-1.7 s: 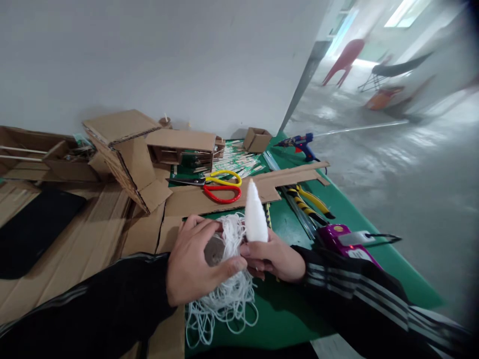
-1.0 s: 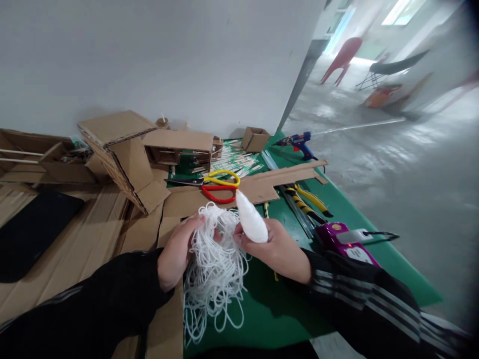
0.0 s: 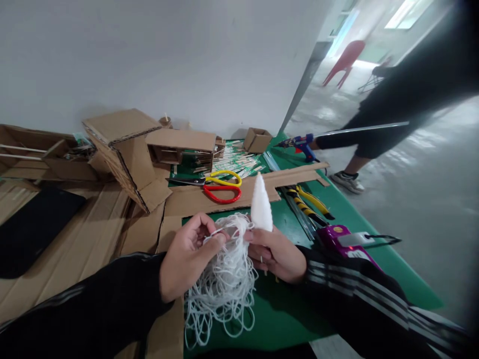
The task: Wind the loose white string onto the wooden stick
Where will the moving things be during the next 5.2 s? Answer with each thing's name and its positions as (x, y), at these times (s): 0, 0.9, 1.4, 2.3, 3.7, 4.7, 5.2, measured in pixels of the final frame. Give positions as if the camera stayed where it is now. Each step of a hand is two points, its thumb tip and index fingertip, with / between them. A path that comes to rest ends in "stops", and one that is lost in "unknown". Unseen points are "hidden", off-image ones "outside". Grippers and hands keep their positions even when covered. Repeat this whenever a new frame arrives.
wooden stick wound with white string: (261, 209) (262, 210) (260, 210) (264, 208) (264, 217) (254, 221) (255, 220)
left hand: (226, 234)/(214, 237) (222, 230)/(225, 236) (218, 223)/(217, 233) (224, 237)/(227, 237) (238, 260)/(230, 246) (226, 245)/(236, 244) (228, 251)/(230, 249)
right hand: (241, 234)/(258, 244) (245, 235)/(255, 241) (243, 235)/(251, 240) (247, 234)/(251, 235) (246, 247)/(238, 231) (237, 250)/(240, 250) (237, 253)/(242, 248)

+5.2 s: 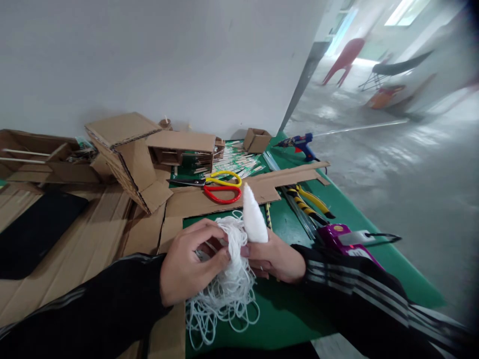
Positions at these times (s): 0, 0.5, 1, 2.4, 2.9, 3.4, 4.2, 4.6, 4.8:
wooden stick wound with white string: (254, 219) (255, 217) (257, 216) (268, 237) (264, 257) (268, 247) (258, 262) (230, 260) (222, 254)
left hand: (228, 251)/(230, 249) (232, 241)/(217, 230) (215, 230)/(213, 227) unknown
right hand: (237, 253)/(242, 248) (241, 249)/(246, 250) (241, 249)/(247, 250) (271, 261)/(260, 250) (274, 274)/(263, 262) (280, 263)/(272, 253) (255, 269)/(256, 266) (235, 257)/(245, 253) (249, 247)/(256, 257)

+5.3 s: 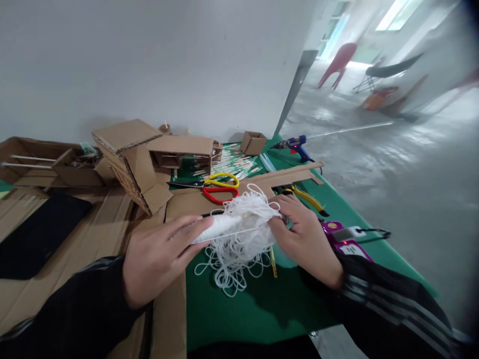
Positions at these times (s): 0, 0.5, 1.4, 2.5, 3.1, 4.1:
wooden stick wound with white string: (212, 228) (171, 222) (223, 193) (196, 204) (195, 204) (185, 214)
tangle of loose white string: (241, 237) (237, 247) stops
left hand: (204, 240)/(212, 220) (148, 237)/(161, 214) (197, 223)/(212, 236) (237, 231)/(231, 244) (226, 238)/(220, 255) (228, 230)/(230, 225)
right hand: (274, 215)/(274, 225) (277, 209)/(277, 199) (263, 205)/(263, 198) (246, 217)/(243, 212) (250, 223)/(235, 222) (246, 218)/(245, 239)

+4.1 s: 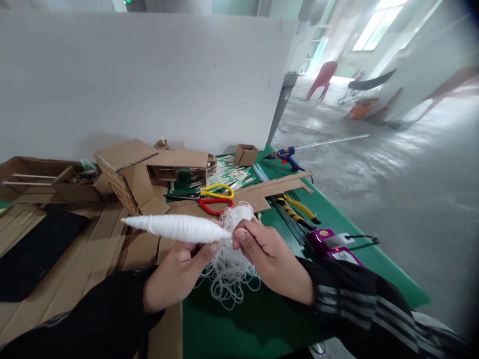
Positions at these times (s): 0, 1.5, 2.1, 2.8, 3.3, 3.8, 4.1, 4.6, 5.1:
left hand: (220, 241)/(223, 236) (216, 243)/(218, 230) (211, 240)/(215, 224) (206, 237)/(214, 224) (206, 238)/(221, 232) (213, 240)/(224, 246) (215, 242)/(221, 232) (214, 240)/(219, 230) (213, 238)/(218, 229)
right hand: (237, 230)/(237, 250) (235, 238)/(234, 249) (236, 237)/(236, 245) (235, 240)/(235, 241) (232, 242)/(230, 243) (234, 239)/(232, 239) (237, 238)/(234, 244) (234, 239)/(234, 240) (236, 238)/(237, 236)

